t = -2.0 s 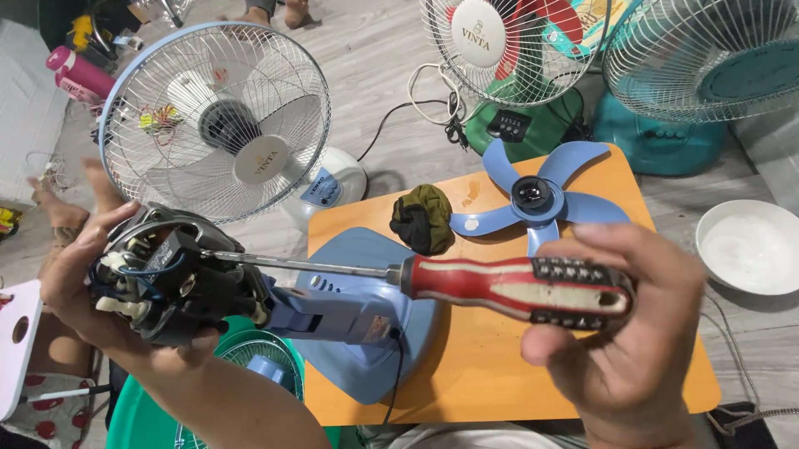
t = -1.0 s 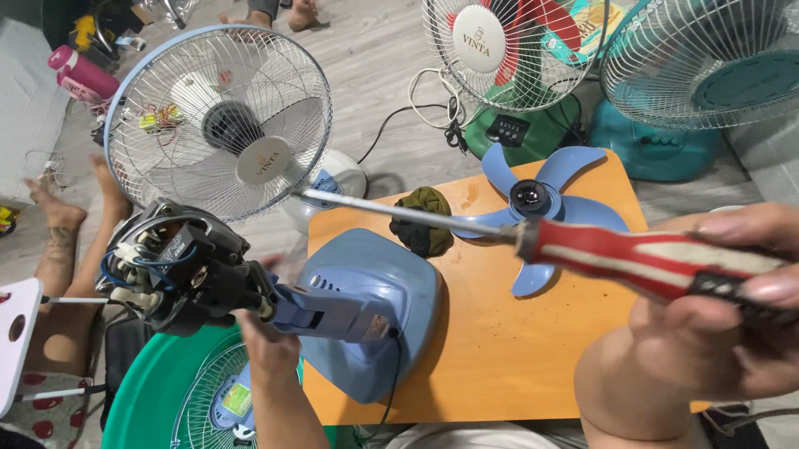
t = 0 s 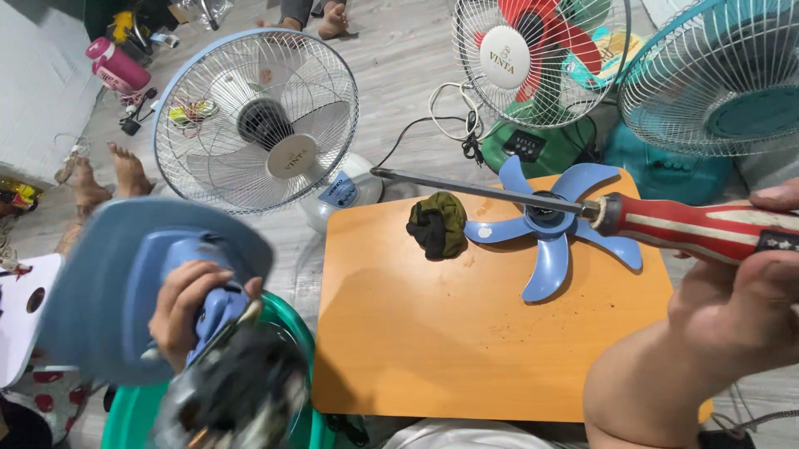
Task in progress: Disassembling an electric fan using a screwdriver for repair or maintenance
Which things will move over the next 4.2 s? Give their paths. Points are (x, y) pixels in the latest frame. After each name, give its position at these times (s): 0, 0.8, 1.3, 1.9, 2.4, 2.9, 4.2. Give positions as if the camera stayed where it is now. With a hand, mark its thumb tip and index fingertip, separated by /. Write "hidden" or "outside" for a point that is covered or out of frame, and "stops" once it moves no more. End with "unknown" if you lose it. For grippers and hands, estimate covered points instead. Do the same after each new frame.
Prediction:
screwdriver with stars-and-stripes handle: (618, 216) (591, 247) (564, 252) (536, 260) hidden hidden hidden
blue fan body with exposed motor: (200, 312) (235, 303) (282, 303) (285, 298) (290, 295) (294, 296) (320, 278)
left hand: (256, 283)/(225, 276) (331, 289)/(335, 274) (372, 292)/(381, 302) (378, 300)/(384, 288) (385, 299)/(389, 286) (371, 331)/(388, 291) (479, 374)/(453, 321)
right hand: (776, 267)/(795, 221) (726, 185)/(700, 167) (603, 166)/(588, 168) (567, 177)/(559, 177) unknown

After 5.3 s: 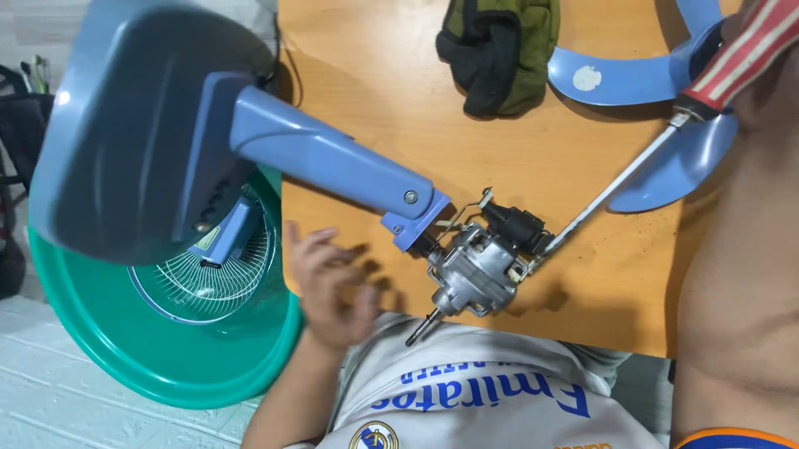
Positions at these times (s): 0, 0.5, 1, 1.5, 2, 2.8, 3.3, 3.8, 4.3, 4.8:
screwdriver with stars-and-stripes handle: hidden hidden hidden (674, 160) (666, 160) (648, 167) (639, 166) (635, 163) (633, 162) (629, 164)
blue fan body with exposed motor: (281, 140) (281, 140) (281, 140) (281, 140) (300, 159) (299, 150) stops
left hand: (375, 287)/(363, 272) (308, 288)/(273, 241) (306, 285)/(281, 239) (305, 297)/(287, 259) (497, 348)/(460, 253) (489, 318)/(474, 248) stops

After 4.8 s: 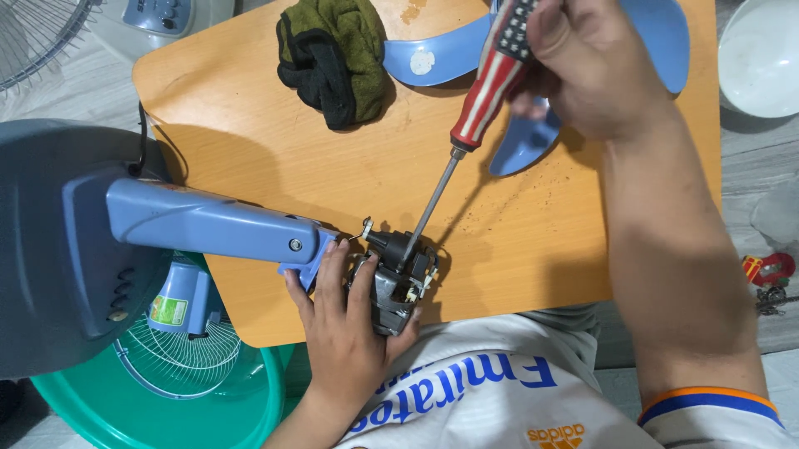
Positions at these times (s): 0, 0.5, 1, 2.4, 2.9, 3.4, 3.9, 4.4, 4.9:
screwdriver with stars-and-stripes handle: (467, 136) (471, 140) (468, 141) (480, 150) (502, 163) (498, 159) (503, 172) (492, 158) (494, 169)
right hand: (542, 16)/(515, 25) (539, 35)/(511, 11) (570, 19)/outside (575, 22)/outside (611, 15)/outside (571, 34)/(569, 19) (656, 8)/(589, 45) (610, 64)/(608, 64) (550, 62)/(567, 49)

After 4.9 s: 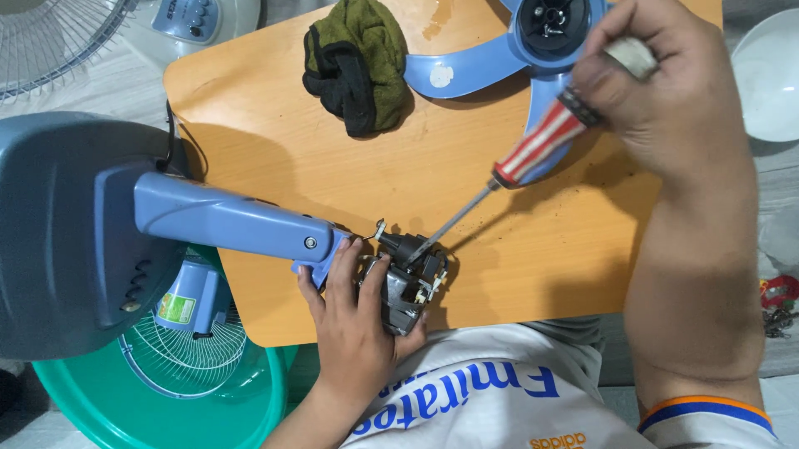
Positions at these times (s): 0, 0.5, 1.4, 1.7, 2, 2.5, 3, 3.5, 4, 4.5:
screwdriver with stars-and-stripes handle: (508, 173) (512, 148) (498, 141) (495, 141) (491, 139) (502, 151) (496, 152) (495, 148) (492, 154) (496, 141)
right hand: (566, 70)/(583, 57) (587, 10)/outside (554, 13)/(549, 10) (553, 12)/(540, 19) (552, 24)/(543, 31) (582, 36)/(560, 24) (580, 45)/(570, 10) (592, 30)/(571, 17) (532, 75)/outside (554, 34)/outside

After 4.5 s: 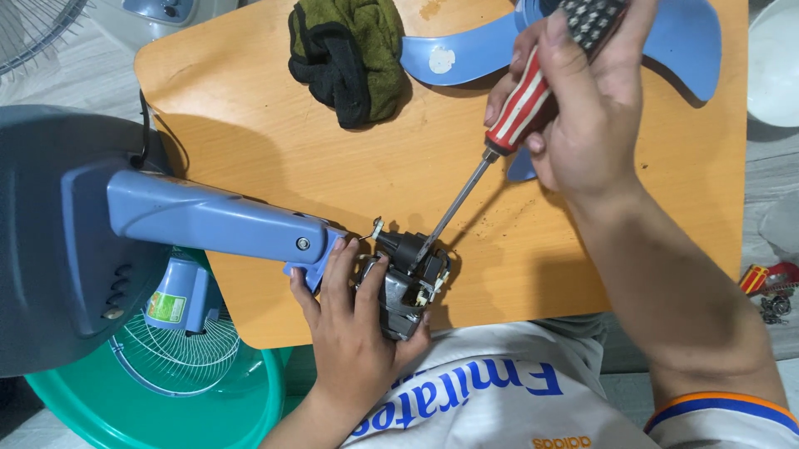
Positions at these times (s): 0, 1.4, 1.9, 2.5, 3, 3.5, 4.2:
blue fan body with exposed motor: (170, 211) (173, 210) (174, 208) (175, 209) (175, 210) (174, 209) (197, 184)
right hand: (566, 26)/outside (566, 25)/outside (561, 31)/outside (562, 32)/outside (565, 34)/outside (569, 30)/outside (579, 58)/(577, 7)

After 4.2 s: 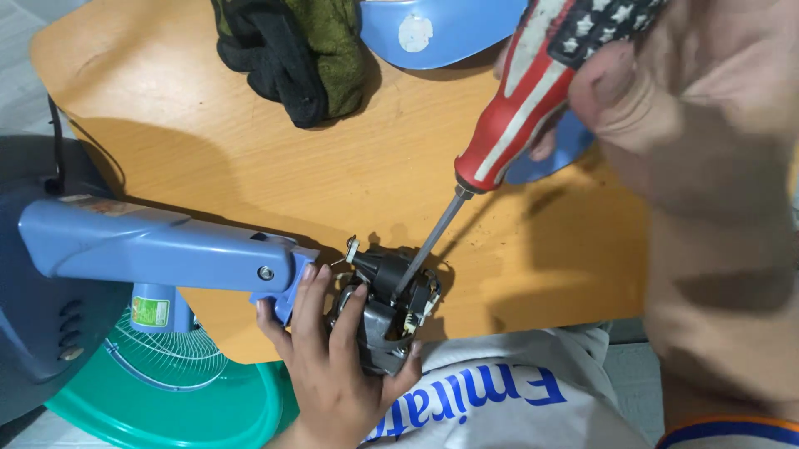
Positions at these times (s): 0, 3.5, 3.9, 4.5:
screwdriver with stars-and-stripes handle: (478, 172) hidden hidden (508, 182)
blue fan body with exposed motor: (112, 244) (129, 221) (128, 221) (120, 229)

